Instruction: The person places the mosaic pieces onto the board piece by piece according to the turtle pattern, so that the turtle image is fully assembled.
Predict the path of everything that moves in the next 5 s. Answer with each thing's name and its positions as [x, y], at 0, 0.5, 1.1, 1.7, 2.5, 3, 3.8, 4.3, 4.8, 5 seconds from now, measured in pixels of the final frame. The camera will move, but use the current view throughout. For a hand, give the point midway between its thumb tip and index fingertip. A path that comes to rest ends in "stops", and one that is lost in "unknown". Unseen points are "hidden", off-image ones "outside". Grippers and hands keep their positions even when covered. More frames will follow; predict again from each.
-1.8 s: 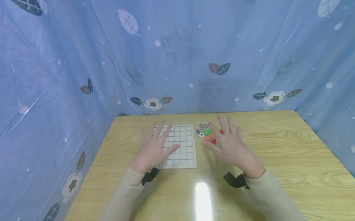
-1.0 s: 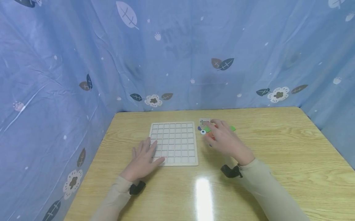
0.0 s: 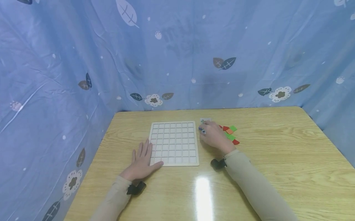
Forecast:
white eye tile with blue dot: [204, 132] [204, 132] [204, 133] [198, 137] [175, 133] [157, 130] [154, 130] stops
right hand: [201, 131] [202, 132] [203, 135] [197, 139] [173, 136] [155, 132] [152, 132] [152, 131] [161, 135] [166, 135]

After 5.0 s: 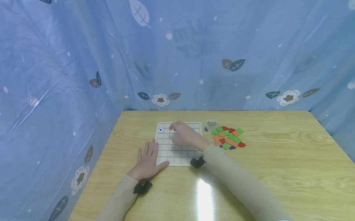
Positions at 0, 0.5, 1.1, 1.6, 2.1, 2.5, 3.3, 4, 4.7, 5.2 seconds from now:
green square tile: [215, 132] [215, 132] [215, 132] [214, 131] [214, 131] [213, 132] [201, 133] [185, 133] [167, 133] [160, 134]
right hand: [172, 135] [195, 127] [210, 127] [212, 129] [213, 132] [211, 135] [199, 134] [183, 133] [164, 134] [159, 134]

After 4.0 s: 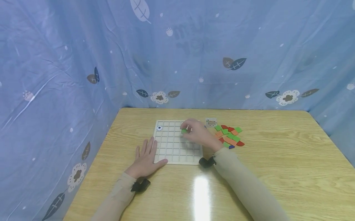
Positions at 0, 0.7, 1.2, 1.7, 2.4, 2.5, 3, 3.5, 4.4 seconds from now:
green square tile: [184, 131] [166, 131] [158, 132] stops
right hand: [183, 132] [163, 133] [158, 133] [157, 134] [157, 135] [157, 134] [166, 128] [176, 131] [205, 122]

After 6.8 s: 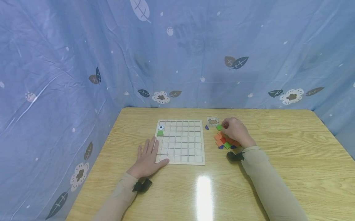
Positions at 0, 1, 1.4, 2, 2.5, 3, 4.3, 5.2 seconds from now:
red quarter-circle tile: [225, 127] [214, 124] [201, 130] [179, 126] [167, 125] [165, 126] stops
right hand: [224, 129] [212, 126] [199, 131] [176, 128] [165, 128] [165, 129] [168, 129] [188, 132]

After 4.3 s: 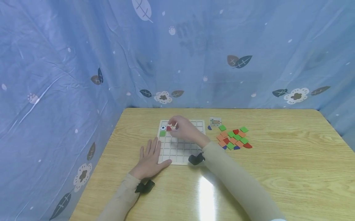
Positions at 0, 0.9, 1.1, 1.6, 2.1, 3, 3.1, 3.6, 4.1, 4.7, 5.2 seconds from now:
green square tile: [222, 128] [222, 128] [222, 128] [222, 127] [222, 127] [221, 128] [221, 128] [219, 129] [217, 127] [206, 128] [188, 134]
right hand: [170, 129] [190, 133] [198, 129] [213, 123] [216, 126] [219, 128] [219, 128] [218, 131] [214, 129] [204, 129] [185, 135]

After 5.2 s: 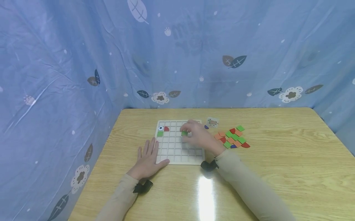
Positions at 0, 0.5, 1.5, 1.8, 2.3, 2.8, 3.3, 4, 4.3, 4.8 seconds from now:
green square tile: [185, 133] [172, 132] [165, 133] stops
right hand: [182, 135] [169, 134] [164, 135] [164, 135] [164, 134] [170, 133] [184, 135] [215, 133] [225, 133] [229, 136]

